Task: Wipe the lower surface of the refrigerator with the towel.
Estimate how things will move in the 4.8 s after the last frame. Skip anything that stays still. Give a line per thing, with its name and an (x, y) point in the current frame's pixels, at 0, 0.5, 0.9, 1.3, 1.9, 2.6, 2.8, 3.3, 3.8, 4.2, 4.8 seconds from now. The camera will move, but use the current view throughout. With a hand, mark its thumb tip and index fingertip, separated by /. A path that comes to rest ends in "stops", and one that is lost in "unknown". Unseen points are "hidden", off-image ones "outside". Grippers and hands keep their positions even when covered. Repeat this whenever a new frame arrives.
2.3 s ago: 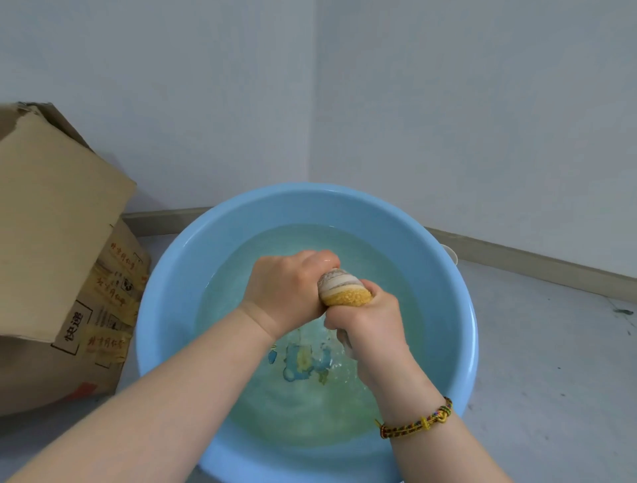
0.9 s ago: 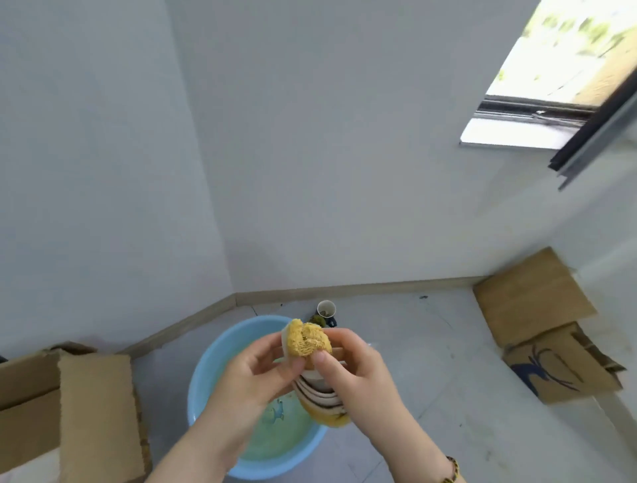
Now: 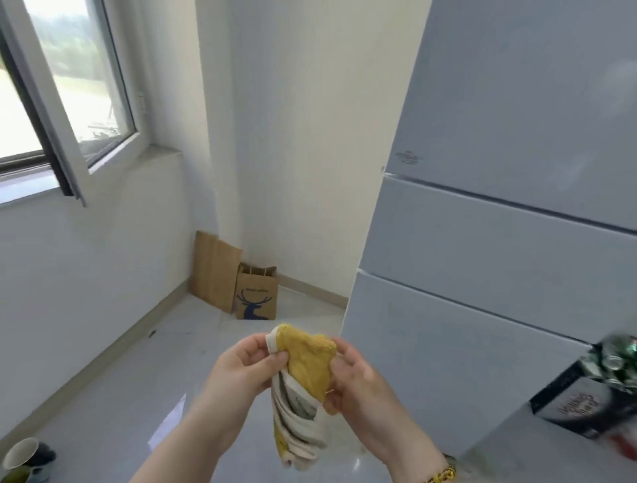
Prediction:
yellow and gray towel: (301, 390) (418, 369) (410, 322) (421, 290) (407, 292) (444, 333) (432, 342) (413, 309) (403, 308) (374, 297) (375, 318)
left hand: (285, 355)/(294, 347) (393, 326)/(404, 321) (384, 285)/(390, 272) (427, 293)/(427, 285) (418, 274)/(419, 280) (372, 293)/(371, 286) (364, 302)/(352, 286) (355, 302)/(357, 296) (352, 302)/(358, 301) stops
right hand: (324, 365)/(308, 341) (460, 350)/(453, 362) (431, 311)/(426, 305) (423, 273)/(420, 268) (410, 274)/(423, 267) (447, 329)/(447, 322) (435, 327)/(436, 334) (411, 311)/(416, 309) (407, 311)/(402, 305) (370, 304)/(362, 295) (373, 323)/(365, 317)

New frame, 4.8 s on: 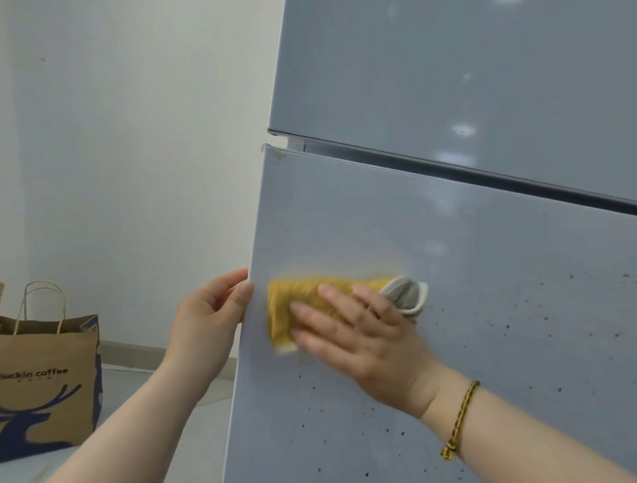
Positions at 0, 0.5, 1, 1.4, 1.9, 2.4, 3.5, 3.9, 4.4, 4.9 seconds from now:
yellow and gray towel: (328, 304) (409, 268) (503, 228) (455, 308) (482, 333) (461, 362) (632, 290) outside outside outside
left hand: (249, 278)/(261, 270) (289, 301)/(258, 252) (351, 347)/(335, 295) (357, 345)/(338, 294) (399, 374)/(381, 325) (423, 374)/(396, 326) (458, 388)/(455, 333) (462, 389)/(458, 331) (464, 394)/(455, 332) (446, 387)/(440, 333)
right hand: (324, 321)/(296, 309) (409, 301)/(381, 275) (506, 261)/(494, 220) (466, 326)/(429, 305) (489, 351)/(469, 324) (471, 385)/(435, 361) (621, 308)/outside outside outside outside

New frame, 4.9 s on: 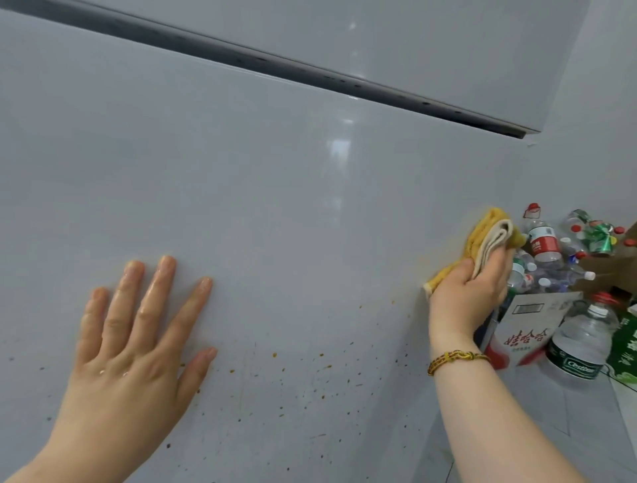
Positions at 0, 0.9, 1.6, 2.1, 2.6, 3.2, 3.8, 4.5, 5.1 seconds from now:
yellow and gray towel: (483, 246) (371, 285) (445, 297) (384, 312) (358, 318) (437, 348) (435, 398) (400, 432) (351, 427)
left hand: (214, 328)/(208, 266) (237, 341)/(211, 274) (233, 353)/(211, 280) (233, 348)/(202, 279) (232, 345)/(199, 274) (280, 387)/(279, 330) (281, 385)/(281, 326) (279, 384)/(285, 329) (279, 388)/(269, 325)
right hand: (470, 260)/(504, 236) (376, 301)/(379, 267) (432, 314)/(457, 285) (381, 330)/(395, 293) (361, 337)/(373, 297) (421, 361)/(454, 333) (430, 399)/(453, 384) (390, 434)/(421, 420) (334, 441)/(372, 419)

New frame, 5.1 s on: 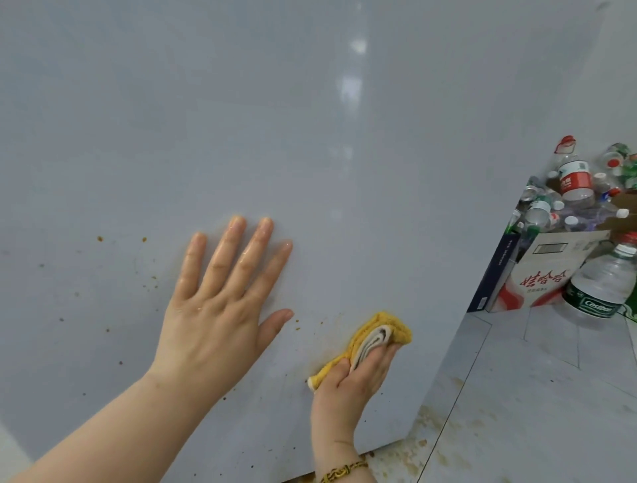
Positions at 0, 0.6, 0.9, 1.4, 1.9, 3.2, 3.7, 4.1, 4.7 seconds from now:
yellow and gray towel: (366, 342) (269, 333) (264, 215) (158, 173) (66, 216) (140, 354) (208, 379) (270, 422) (324, 390)
left hand: (291, 293)/(278, 232) (64, 374)/(24, 319) (41, 380)/outside outside outside outside (59, 430)/(60, 362) (118, 445)/(135, 384) (169, 453)/(178, 389)
right hand: (349, 354)/(387, 335) (280, 356)/(246, 331) (262, 253)/(259, 203) (181, 211)/(140, 155) (102, 251)/(57, 208) (148, 374)/(110, 357) (219, 390)/(172, 389) (280, 426)/(245, 426) (310, 401)/(344, 372)

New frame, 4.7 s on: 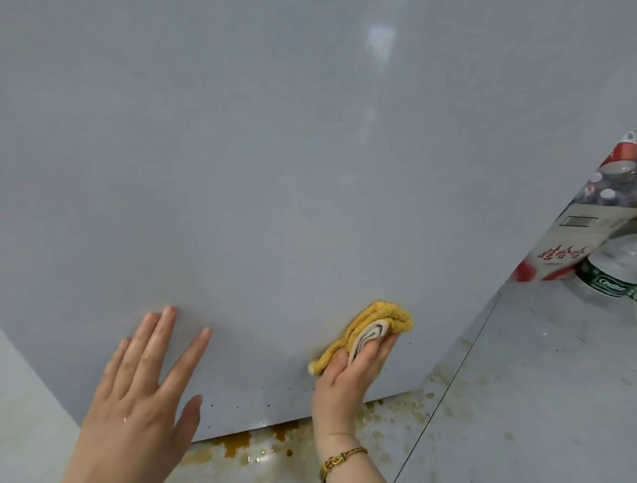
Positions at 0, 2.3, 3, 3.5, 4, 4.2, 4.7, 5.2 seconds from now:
yellow and gray towel: (363, 332) hidden hidden hidden (319, 349) (232, 347) (192, 430) (180, 432)

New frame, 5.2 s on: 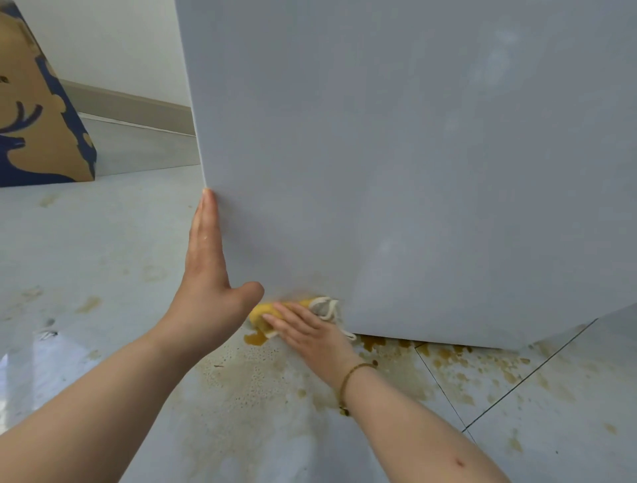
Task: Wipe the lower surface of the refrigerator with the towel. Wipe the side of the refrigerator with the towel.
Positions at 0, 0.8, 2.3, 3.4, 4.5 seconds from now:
yellow and gray towel: (294, 312) (435, 331) hidden hidden hidden
left hand: (252, 274)/(209, 182) (240, 265)/(209, 183) unknown
right hand: (293, 346)/(262, 322) (449, 350)/(423, 327) unknown

